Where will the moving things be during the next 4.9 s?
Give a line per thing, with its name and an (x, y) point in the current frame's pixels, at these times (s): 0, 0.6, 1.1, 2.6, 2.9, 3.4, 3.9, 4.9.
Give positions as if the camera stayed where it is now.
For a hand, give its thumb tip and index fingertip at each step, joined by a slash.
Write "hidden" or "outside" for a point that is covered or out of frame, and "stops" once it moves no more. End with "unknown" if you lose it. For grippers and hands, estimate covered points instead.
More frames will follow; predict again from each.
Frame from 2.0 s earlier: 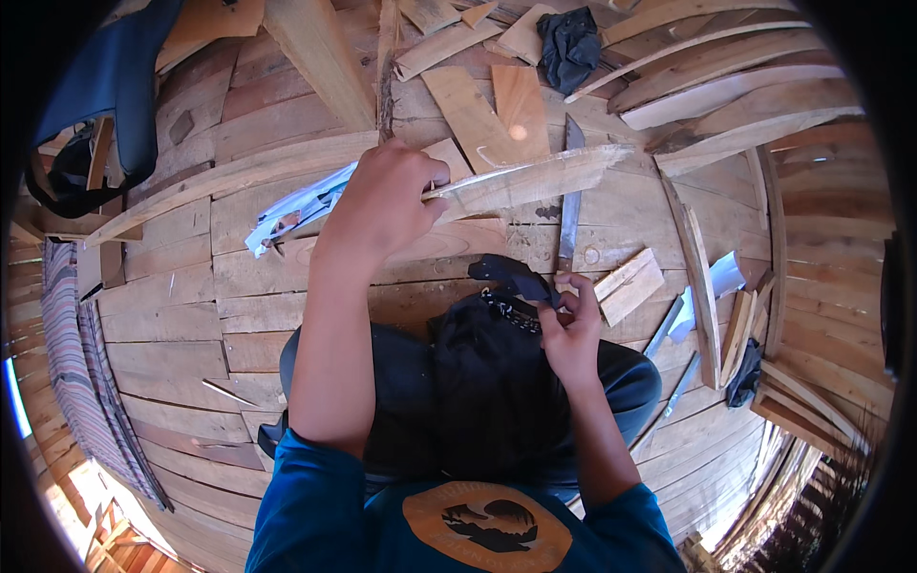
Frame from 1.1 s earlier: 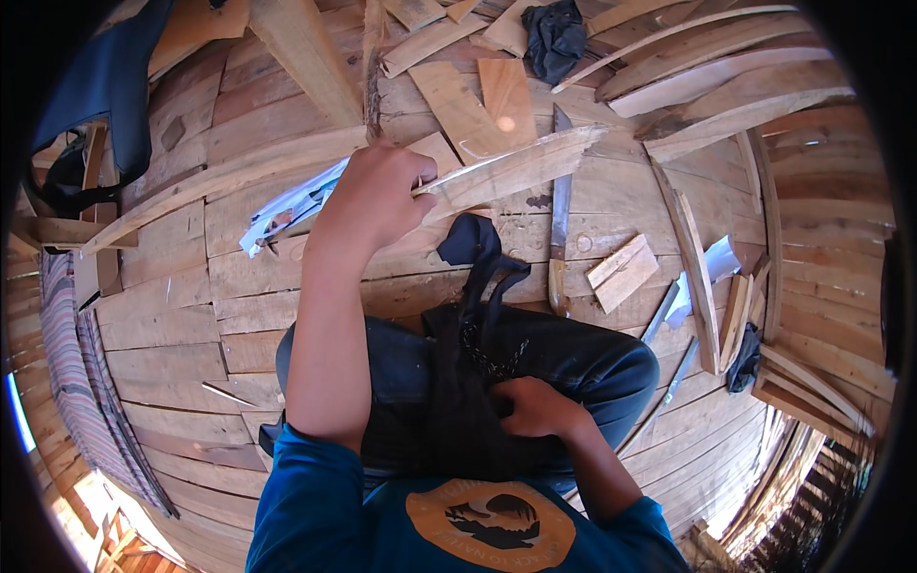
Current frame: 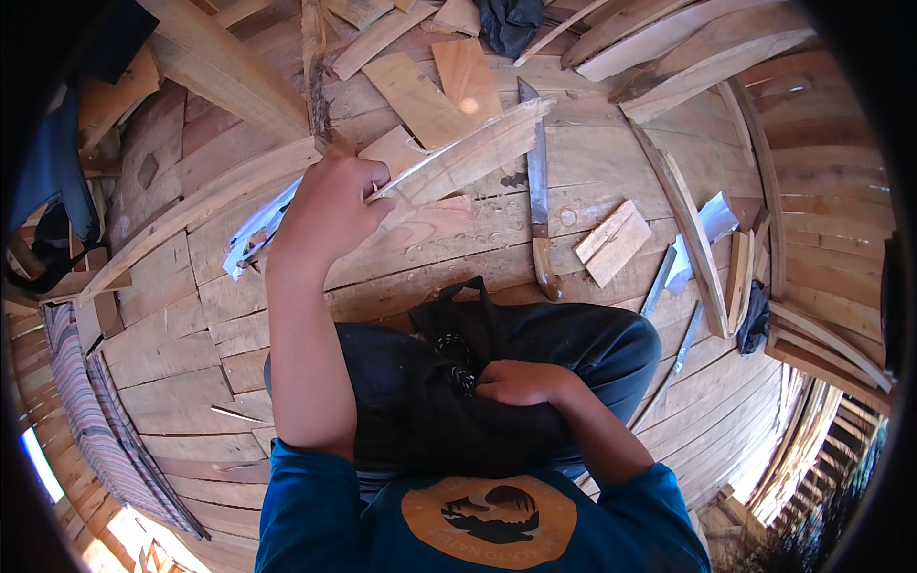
light wooden plank with a rough end: (430, 176) (434, 183) (433, 184) (416, 207) (412, 205) (414, 203) (410, 209) (400, 213)
black cloth bag with straps: (473, 394) (467, 399) (452, 405) (477, 391) stops
curved pruning saw with wooden handle: (648, 308) (648, 308) (648, 308) (635, 309) (651, 316) (736, 298) (531, 225) (537, 236)
left hand: (384, 205)/(372, 188) (387, 207)/(378, 194) (389, 206)/(378, 194) (381, 234)/(376, 224) (385, 228)/(382, 216) (392, 223)/(387, 212) (400, 224)/(391, 211) (362, 232)/(359, 219)
right hand: (477, 392)/(479, 397) (476, 418)/(478, 400) (466, 409)/(453, 375) (620, 352)/(626, 351) (632, 356)/(633, 356) (700, 327)/(685, 323) (541, 273)/(547, 266) (546, 283)/(541, 283)

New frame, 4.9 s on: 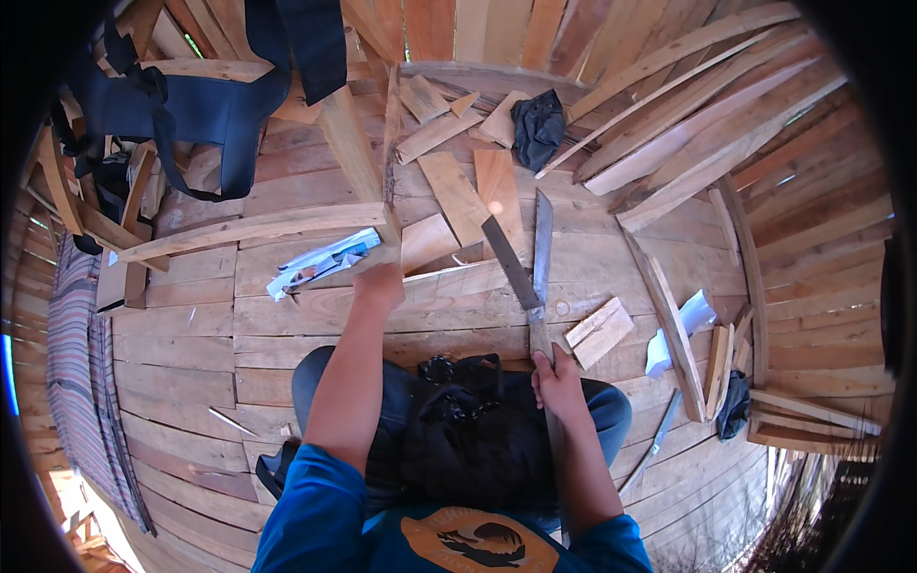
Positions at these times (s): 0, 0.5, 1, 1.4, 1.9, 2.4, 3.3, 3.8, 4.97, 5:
light wooden plank with a rough end: (427, 284) (477, 268) (464, 275) (454, 271) (456, 278) (463, 275) (464, 278) (463, 275) (365, 396) (369, 392)
curved pruning saw with wooden handle: (534, 312) (610, 334) (601, 335) (599, 330) (491, 328) (493, 324) (494, 316) (487, 317) (445, 438) (439, 440)
left hand: (394, 293)/(392, 282) (448, 281)/(449, 268) (430, 291)/(432, 273) (409, 289)/(407, 272) (408, 301)/(402, 284) (425, 290)/(416, 282) (420, 288)/(417, 289) (426, 289)/(418, 287) (312, 439)/(302, 437) (314, 438)/(306, 437)
right hand: (538, 352)/(534, 354) (600, 372)/(589, 371) (589, 371)/(581, 369) (587, 369)/(579, 367) (503, 369)/(511, 368) (504, 368)/(513, 364) (501, 357)/(512, 354) (494, 358)/(505, 356) (472, 486)/(477, 476) (468, 487)/(474, 477)

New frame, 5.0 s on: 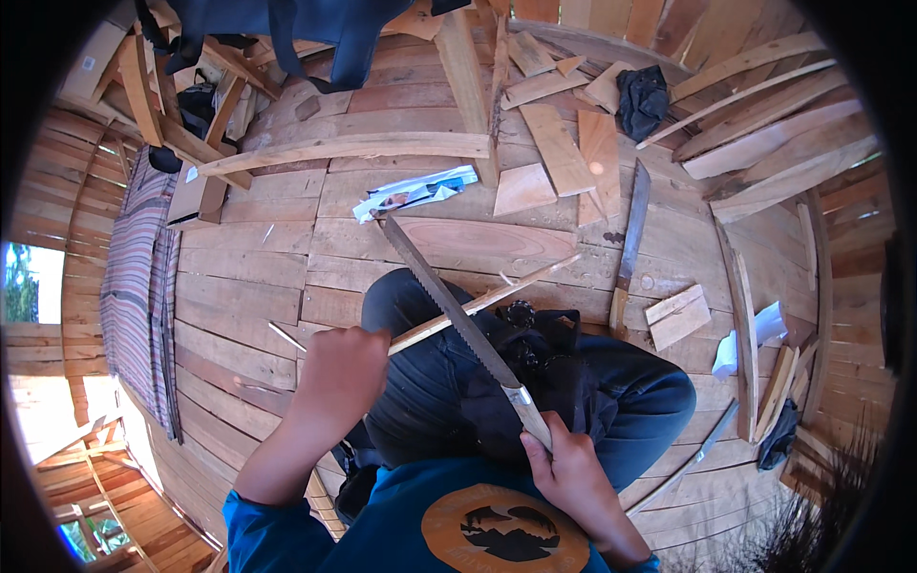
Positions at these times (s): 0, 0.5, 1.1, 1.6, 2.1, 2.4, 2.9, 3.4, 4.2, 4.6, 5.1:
light wooden plank with a rough end: (447, 318) (456, 302) (449, 285) (455, 279) (460, 275) (453, 277) (463, 292) stops
curved pruning saw with wooden handle: (509, 381) (483, 355) (493, 332) (499, 334) (515, 345) (471, 290) (527, 347) (505, 313) (528, 361) (538, 344) (523, 329)
left hand: (378, 356)/(369, 353) (395, 358)/(388, 354) (403, 349)/(384, 331) (414, 346)/(393, 322) (417, 345)/(395, 321) (413, 346)/(396, 319) (419, 349)/(399, 323) stops
right hand: (526, 437)/(534, 428) (499, 411)/(510, 407) (499, 382)/(508, 377) (511, 377)/(520, 375) (521, 386)/(532, 381) (489, 342)/(500, 338) (529, 391)/(538, 386) (504, 364)/(514, 357) (533, 403)/(543, 398) (531, 386)/(542, 382) (518, 373)/(530, 372)

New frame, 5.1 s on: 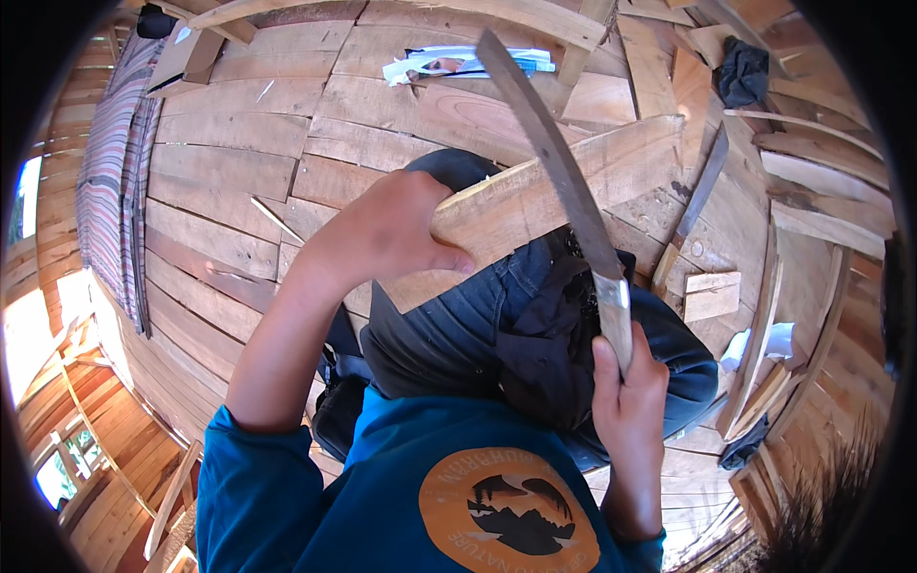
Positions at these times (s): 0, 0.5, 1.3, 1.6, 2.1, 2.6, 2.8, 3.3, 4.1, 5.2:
light wooden plank with a rough end: (530, 202) (525, 203) (549, 244) (548, 237) (540, 229) (549, 227) (533, 227) stops
curved pruning saw with wooden handle: (608, 276) (537, 181) (591, 252) (609, 268) (605, 344) (633, 318) (588, 306) (598, 317) (567, 217) (572, 234)
left hand: (461, 266)/(441, 221) (463, 266)/(441, 222) (476, 272)/(461, 232) (478, 279)/(464, 237) stops
right hand: (590, 333)/(600, 332) (551, 256)/(561, 256) (579, 315)/(581, 313) (596, 326)/(592, 324) (593, 391)/(599, 385) (603, 367)/(611, 361) (579, 358)/(589, 354) (588, 370)/(597, 368) (574, 299)/(583, 301) (578, 310)/(590, 311)

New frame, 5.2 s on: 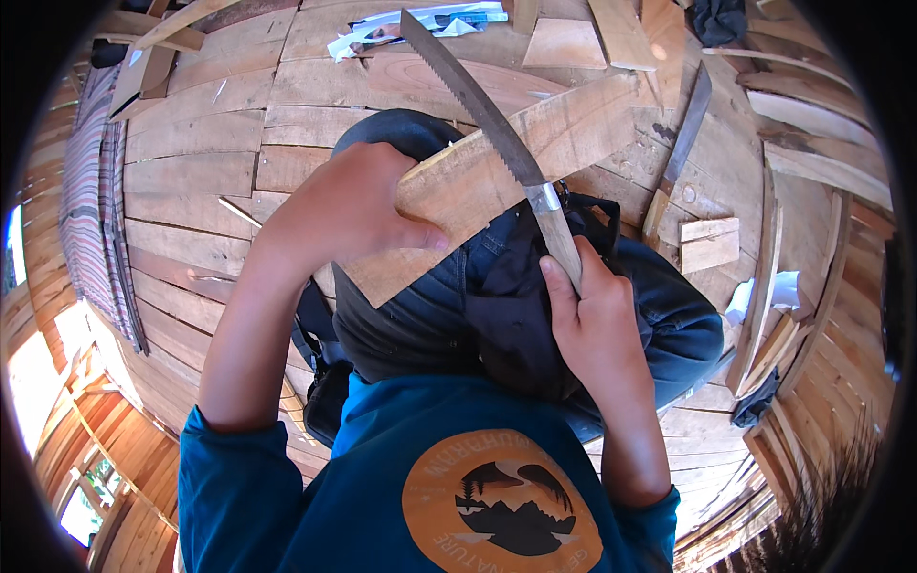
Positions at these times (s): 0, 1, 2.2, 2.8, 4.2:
light wooden plank with a rough end: (487, 175) (495, 187) (497, 189) (498, 194) (643, 149)
curved pruning saw with wooden handle: (536, 183) (572, 233) (543, 195) (553, 212) (682, 321)
left hand: (437, 248)/(412, 200) (444, 250)/(417, 204) (444, 250)/(420, 201) (443, 254)/(417, 206) (580, 289)/(585, 249)
right hand: (552, 269)/(567, 268) (570, 304)/(583, 299) (546, 275)/(557, 271) (546, 281)/(556, 285) (671, 372)/(648, 373)

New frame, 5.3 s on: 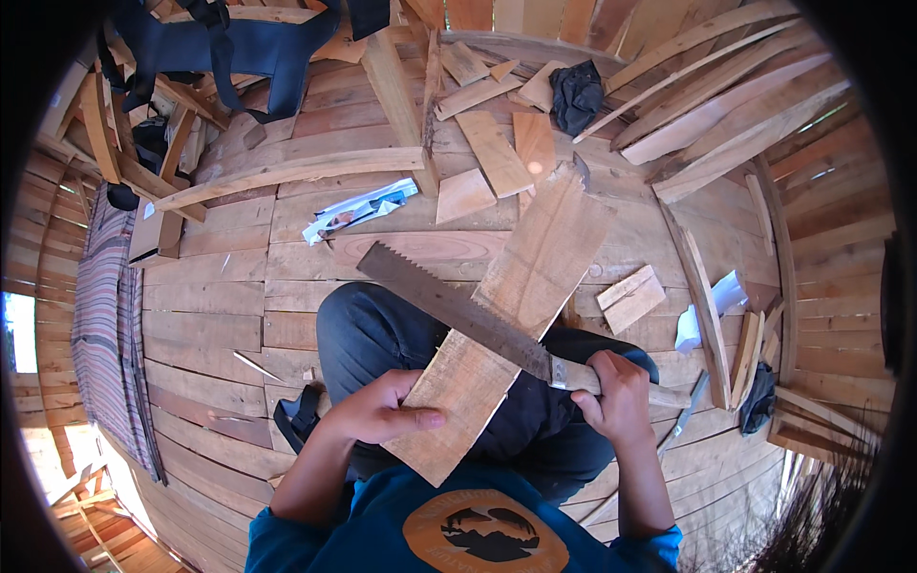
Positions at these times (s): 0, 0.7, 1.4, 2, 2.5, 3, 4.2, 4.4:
light wooden plank with a rough end: (509, 315) (478, 307) (400, 298) (398, 324) (407, 316) stops
curved pruning saw with wooden handle: (545, 365) (524, 373) (551, 356) (493, 363) (466, 366) (513, 370) (484, 348) (511, 359)
left hand: (440, 422)/(458, 388) (406, 414)/(422, 382) (346, 373)/(334, 362) (346, 380)/(345, 366) (364, 382)/(361, 370) (365, 376)/(363, 362) (356, 374)/(360, 353) (358, 376)/(364, 351)
right hand: (564, 396)/(593, 372) (552, 401)/(587, 371) (569, 387)/(578, 375) (520, 398)/(521, 396) (493, 403)/(499, 396) (524, 407)/(535, 401) (495, 379)/(514, 381) (521, 393)/(535, 390)

